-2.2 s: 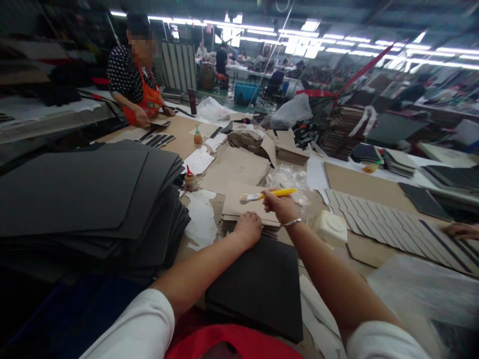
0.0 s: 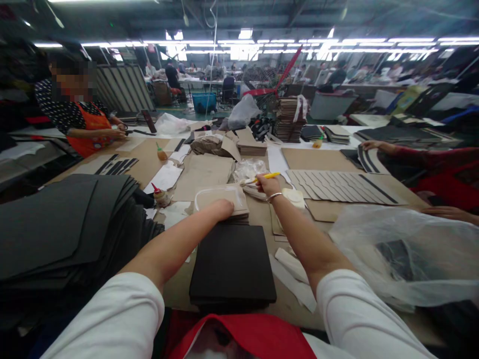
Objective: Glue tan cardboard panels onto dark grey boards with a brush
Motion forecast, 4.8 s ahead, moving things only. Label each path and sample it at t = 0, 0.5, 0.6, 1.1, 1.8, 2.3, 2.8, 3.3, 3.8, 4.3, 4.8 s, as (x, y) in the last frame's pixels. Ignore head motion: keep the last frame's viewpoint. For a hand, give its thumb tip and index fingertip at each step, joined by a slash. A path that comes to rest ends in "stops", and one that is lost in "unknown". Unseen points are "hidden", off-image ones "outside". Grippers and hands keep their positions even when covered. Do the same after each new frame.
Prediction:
yellow-handled glue brush: (262, 177) (297, 197) (304, 200) (258, 211) (281, 260) (276, 254) (276, 253) (271, 252) (268, 226) (254, 223) (311, 254)
tan cardboard panel: (220, 198) (220, 198) (219, 197) (211, 183) (233, 258) (231, 253) stops
right hand: (257, 177)/(257, 178) (292, 192)/(290, 192) (300, 194)/(294, 193) (249, 206)/(253, 206) (268, 261)/(273, 258) (264, 255)/(268, 252) (265, 256)/(267, 251) (261, 256)/(264, 249) (265, 221)/(261, 222) (245, 222)/(247, 225) (300, 250)/(294, 240)

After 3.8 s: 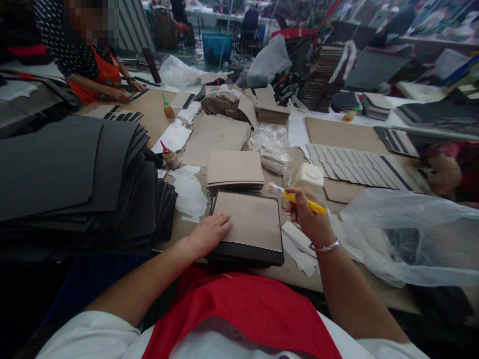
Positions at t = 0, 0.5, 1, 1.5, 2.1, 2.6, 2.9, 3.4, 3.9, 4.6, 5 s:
yellow-handled glue brush: (296, 198) (276, 194) (334, 231) (292, 256) (314, 255) (323, 232) (264, 190) (294, 198) (283, 210) (277, 198) (276, 198)
translucent white strip: hidden hidden hidden (285, 245) (294, 248) (291, 247) (252, 254) (250, 252) (247, 213) (244, 201) (244, 201)
left hand: (222, 230)/(232, 227) (228, 231)/(232, 230) (237, 237)/(232, 230) (236, 239)/(232, 229) (253, 240)/(254, 223) (277, 233)/(274, 236) (236, 231)/(238, 233) (236, 226)/(239, 227) (230, 202)/(228, 206) (225, 198)/(221, 206) (226, 198)/(219, 205)
right hand: (295, 193)/(285, 193) (265, 193)/(266, 196) (324, 226)/(316, 216) (291, 258)/(286, 252) (307, 253)/(306, 247) (311, 231)/(308, 220) (259, 181)/(256, 189) (286, 195)/(287, 198) (265, 215)/(273, 209) (266, 201)/(270, 197) (267, 201)/(270, 196)

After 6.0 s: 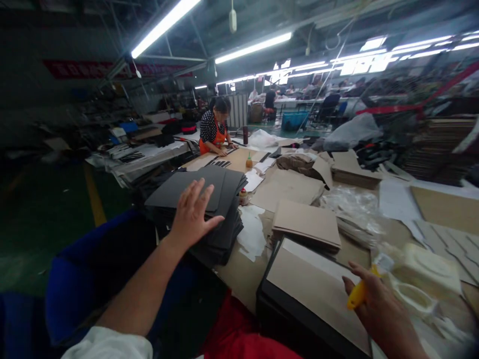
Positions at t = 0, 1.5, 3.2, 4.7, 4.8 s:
yellow-handled glue brush: (367, 282) (377, 234) (383, 257) (387, 331) (386, 330)
tan cardboard panel: (308, 221) (308, 221) (327, 196) (311, 283) (311, 283)
dark grey board: (187, 189) (319, 287) (320, 313) stops
left hand: (222, 218)/(215, 194) (324, 317)/(328, 286) (319, 207)/(308, 206) (279, 272)/(269, 279) (278, 273)/(269, 278)
right hand: (347, 285)/(351, 272) (378, 224)/(360, 227) (365, 246)/(373, 248) (370, 326)/(367, 320) (368, 324)/(366, 318)

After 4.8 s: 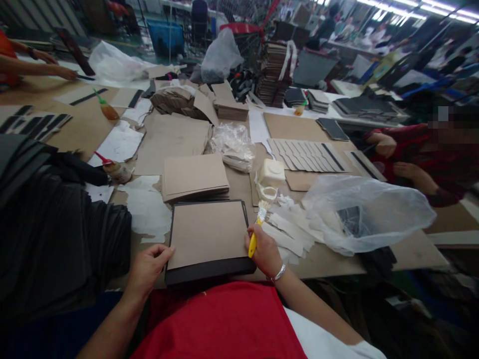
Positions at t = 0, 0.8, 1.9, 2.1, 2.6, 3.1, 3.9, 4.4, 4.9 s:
yellow-handled glue brush: (256, 232) (232, 201) (264, 249) (265, 248) (290, 250) (245, 238) (244, 200) (244, 200) (246, 212)
translucent white strip: hidden hidden (258, 244) (257, 247) (270, 246) (225, 269) (206, 211) (211, 212) (197, 220)
left hand: (175, 248)/(169, 259) (179, 248)/(190, 239) (194, 255)/(190, 241) (195, 254)/(191, 241) (220, 255)/(212, 222) (220, 255)/(218, 257) (182, 207)/(177, 215) (199, 216)/(198, 200) (161, 254)/(153, 227)
right hand: (247, 237)/(246, 232) (228, 198)/(223, 198) (261, 255)/(258, 249) (263, 254)/(259, 246) (275, 250)/(276, 244) (235, 257)/(239, 246) (234, 206)/(235, 201) (230, 212)/(230, 203) (249, 219)/(240, 210)

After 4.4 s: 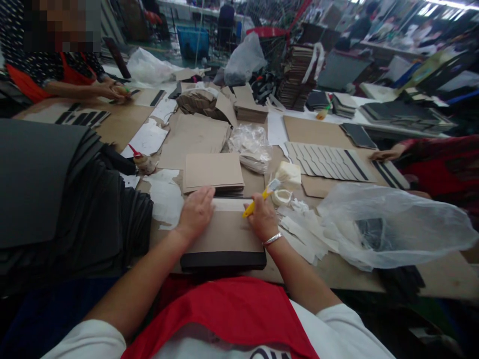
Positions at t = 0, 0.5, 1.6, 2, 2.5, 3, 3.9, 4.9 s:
yellow-handled glue brush: (260, 198) (261, 210) (245, 229) (262, 228) (267, 209) (233, 183) (206, 144) (199, 171)
dark grey board: (34, 179) (34, 179) (198, 225) (227, 232) (229, 238) stops
translucent white strip: (228, 205) (217, 210) hidden hidden hidden hidden hidden hidden
left hand: (216, 209)/(216, 194) (184, 236)/(179, 212) (209, 299)/(221, 286) (216, 279)/(220, 260) (200, 230)/(199, 222) (191, 228)/(180, 230) (232, 188)/(225, 179) (176, 163)/(173, 145)
right hand: (245, 208)/(246, 200) (263, 217)/(255, 208) (226, 233)/(234, 225) (251, 233)/(253, 227) (254, 217)/(254, 210) (225, 189)/(228, 180) (197, 143)/(198, 147) (196, 175)/(192, 170)

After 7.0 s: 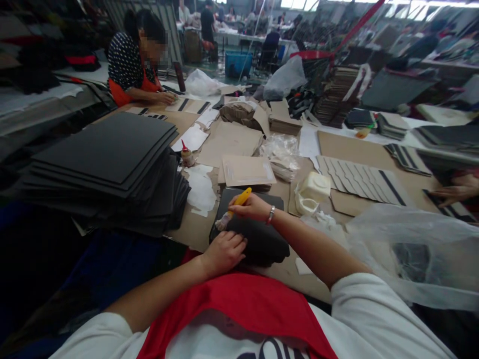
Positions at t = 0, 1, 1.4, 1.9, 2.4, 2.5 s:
yellow-handled glue brush: (234, 207) (322, 222) (280, 178) (283, 167) (321, 156) (326, 166)
tan cardboard panel: (248, 171) (248, 171) (248, 172) (255, 160) (268, 140) (267, 159)
left hand: (246, 257)/(249, 244) (242, 208)/(245, 201) (225, 185)/(236, 170) (236, 171)/(238, 166) (246, 138)/(246, 133) (245, 154)/(245, 149)
right hand: (232, 204)/(233, 205) (312, 222)/(304, 214) (276, 187)/(274, 180) (280, 179)/(277, 169) (309, 154)/(311, 152) (311, 165)/(316, 163)

